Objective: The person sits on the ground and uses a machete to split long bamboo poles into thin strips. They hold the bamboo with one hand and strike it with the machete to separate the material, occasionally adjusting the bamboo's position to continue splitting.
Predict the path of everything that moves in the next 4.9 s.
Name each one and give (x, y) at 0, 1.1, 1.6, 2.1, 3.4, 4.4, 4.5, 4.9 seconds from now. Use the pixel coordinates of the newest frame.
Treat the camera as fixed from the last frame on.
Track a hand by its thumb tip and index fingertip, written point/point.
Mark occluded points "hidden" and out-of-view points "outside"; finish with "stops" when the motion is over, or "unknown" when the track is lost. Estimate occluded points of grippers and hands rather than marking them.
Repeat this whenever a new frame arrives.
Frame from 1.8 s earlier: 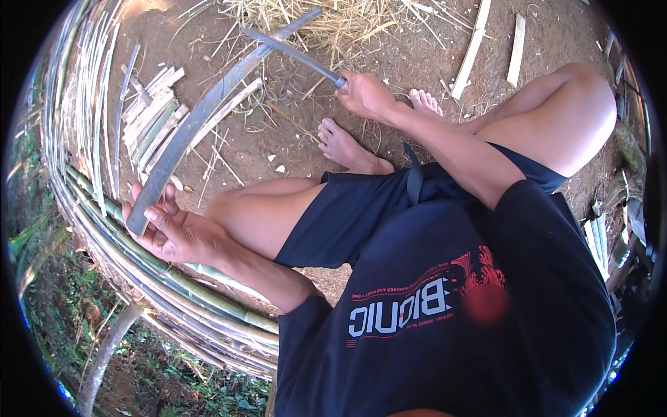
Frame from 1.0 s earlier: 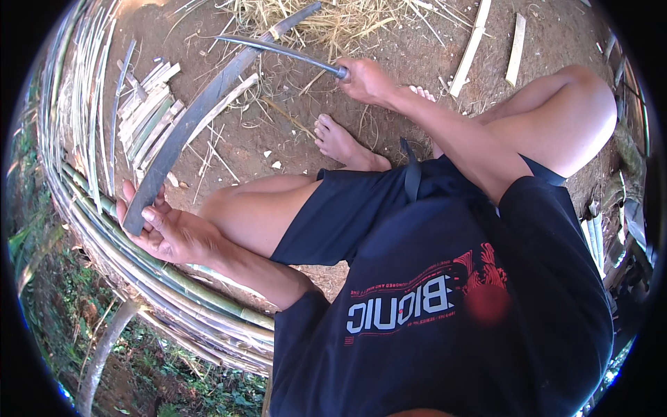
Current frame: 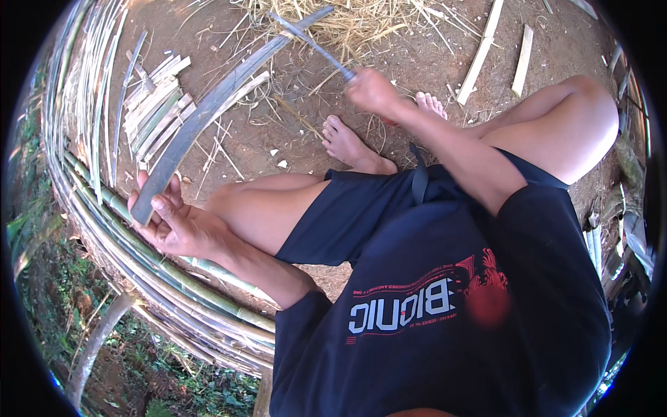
machete with red handle: (324, 54) (277, 113) (324, 56) (280, 135) (288, 110) (330, 45) (312, 58) (288, 85)
left hand: (151, 201)/(135, 193) (151, 216)/(136, 199) (151, 219)/(137, 201) (149, 221)/(140, 205) (144, 244)/(135, 224) (137, 242)/(129, 219) (136, 250)/(128, 225) (137, 245)/(130, 225)
right hand: (344, 92)/(344, 87) (331, 143)/(332, 133) (352, 96)/(355, 92) (333, 143)/(337, 135) (340, 134)/(348, 125) (364, 78)/(362, 78) (359, 82)/(359, 83) (343, 92)/(344, 93)

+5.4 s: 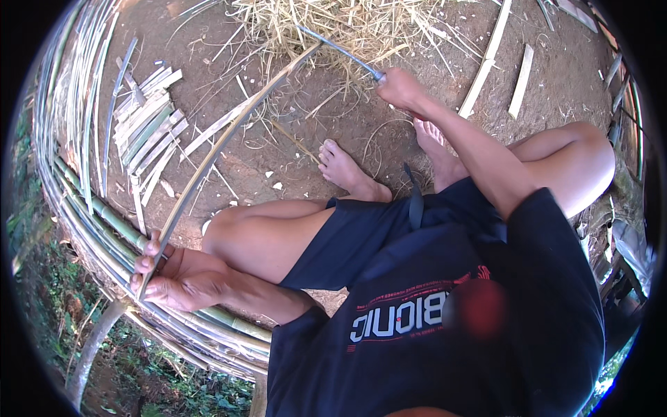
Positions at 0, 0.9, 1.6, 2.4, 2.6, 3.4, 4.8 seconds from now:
machete with red handle: (349, 54) (320, 84) (356, 60) (312, 100) (314, 117) (338, 69) (353, 68)
long flat bamboo slat, dark on one side: (220, 146) (222, 144) (224, 141) (236, 144) (238, 143) (239, 135) (219, 160)
left hand: (145, 293)/(135, 269) (146, 298)/(134, 281) (145, 301)/(137, 280) (144, 316)/(152, 279) (144, 314)/(154, 278) (138, 307)/(148, 273) (126, 302)/(138, 292)
right hand: (381, 91)/(378, 91) (360, 119)/(359, 120) (382, 95)/(381, 94) (355, 131)/(358, 128) (349, 135)/(351, 129) (363, 102)/(363, 98) (337, 89)/(340, 89)

